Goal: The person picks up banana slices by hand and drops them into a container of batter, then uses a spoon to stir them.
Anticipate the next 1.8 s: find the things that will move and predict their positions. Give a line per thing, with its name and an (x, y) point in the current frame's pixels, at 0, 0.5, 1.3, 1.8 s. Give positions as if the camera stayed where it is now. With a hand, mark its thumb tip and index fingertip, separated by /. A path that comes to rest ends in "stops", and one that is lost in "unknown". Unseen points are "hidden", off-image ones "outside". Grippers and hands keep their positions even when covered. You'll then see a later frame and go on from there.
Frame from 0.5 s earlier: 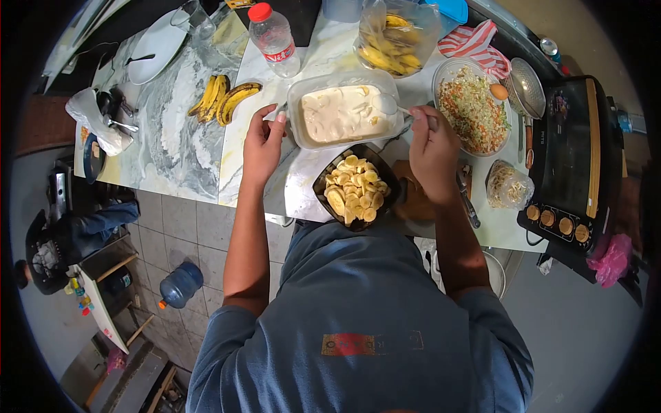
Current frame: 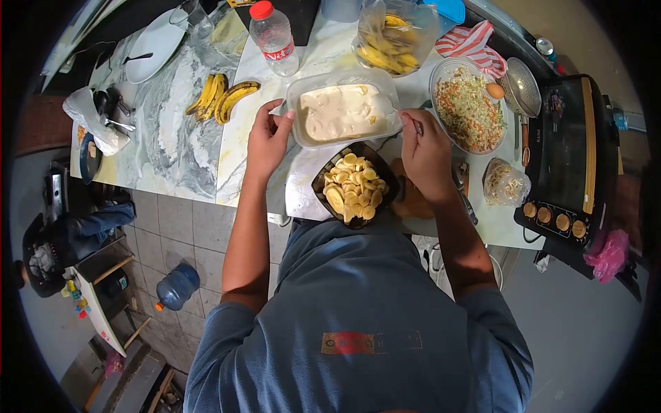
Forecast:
metal spoon: (399, 113) (405, 116) (397, 116) (401, 90)
left hand: (291, 114)/(283, 104) (297, 118)/(282, 102) (308, 116)/(293, 102) (302, 114)/(291, 102)
right hand: (403, 120)/(404, 115) (404, 124)/(406, 117) (428, 110)/(414, 117) (417, 98)/(414, 94)

